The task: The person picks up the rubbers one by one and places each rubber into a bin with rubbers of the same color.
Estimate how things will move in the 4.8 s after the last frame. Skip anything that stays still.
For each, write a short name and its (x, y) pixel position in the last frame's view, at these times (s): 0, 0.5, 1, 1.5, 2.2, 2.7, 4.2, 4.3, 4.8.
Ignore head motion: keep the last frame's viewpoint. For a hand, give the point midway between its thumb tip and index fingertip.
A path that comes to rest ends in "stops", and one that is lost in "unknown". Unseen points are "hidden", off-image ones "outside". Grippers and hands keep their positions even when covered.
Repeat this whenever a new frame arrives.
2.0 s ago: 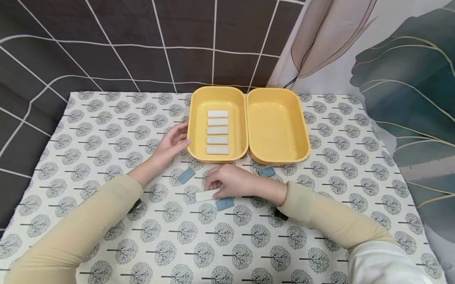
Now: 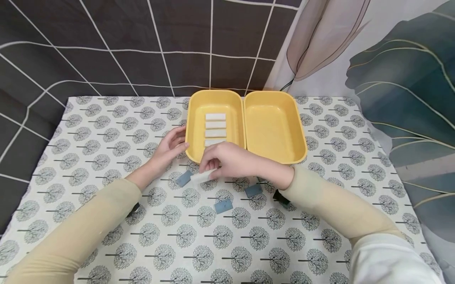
white rectangular rubber: (203, 176) (205, 158) (209, 140) (215, 121) (219, 112) (218, 109) (215, 108) stops
right hand: (208, 176) (210, 157) (214, 137) (221, 117) (224, 110) (224, 108) (218, 105) stops

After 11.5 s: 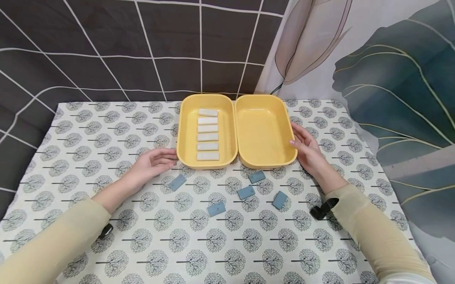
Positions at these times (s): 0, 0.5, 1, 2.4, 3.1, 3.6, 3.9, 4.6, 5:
blue rectangular rubber: (177, 182) (177, 182) (179, 181) (182, 184) (205, 189) (227, 175) (236, 162) (258, 147) (264, 152)
left hand: (176, 159) (178, 177) (180, 181) (183, 183) (208, 187) (231, 171) (240, 159) (263, 144) (270, 148)

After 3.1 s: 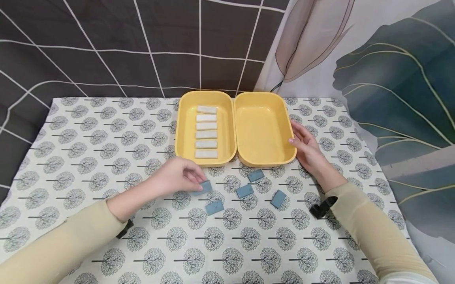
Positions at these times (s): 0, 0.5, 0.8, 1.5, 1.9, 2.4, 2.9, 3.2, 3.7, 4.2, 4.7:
blue rectangular rubber: (203, 188) (226, 174) (235, 160) (257, 145) (263, 150) (263, 153) stops
left hand: (206, 185) (230, 170) (239, 157) (262, 142) (270, 147) (268, 149) (268, 150) (266, 150) (266, 150) (266, 151) (270, 147)

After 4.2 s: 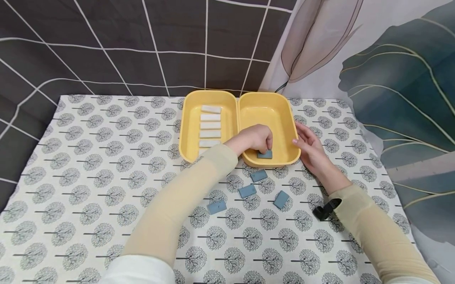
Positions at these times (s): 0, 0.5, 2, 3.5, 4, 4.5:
left hand: (269, 151) (274, 148) (248, 163) (220, 203) (221, 208) (222, 209)

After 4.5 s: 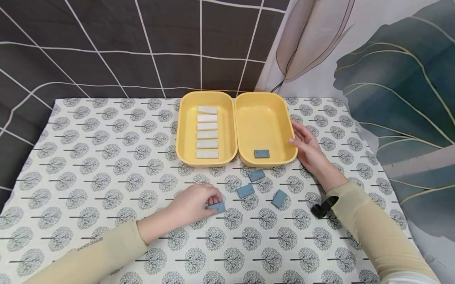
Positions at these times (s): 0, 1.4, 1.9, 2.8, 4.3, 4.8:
blue rectangular rubber: (217, 208) (234, 188) (245, 170) (264, 143) stops
left hand: (220, 209) (238, 188) (250, 168) (270, 140) stops

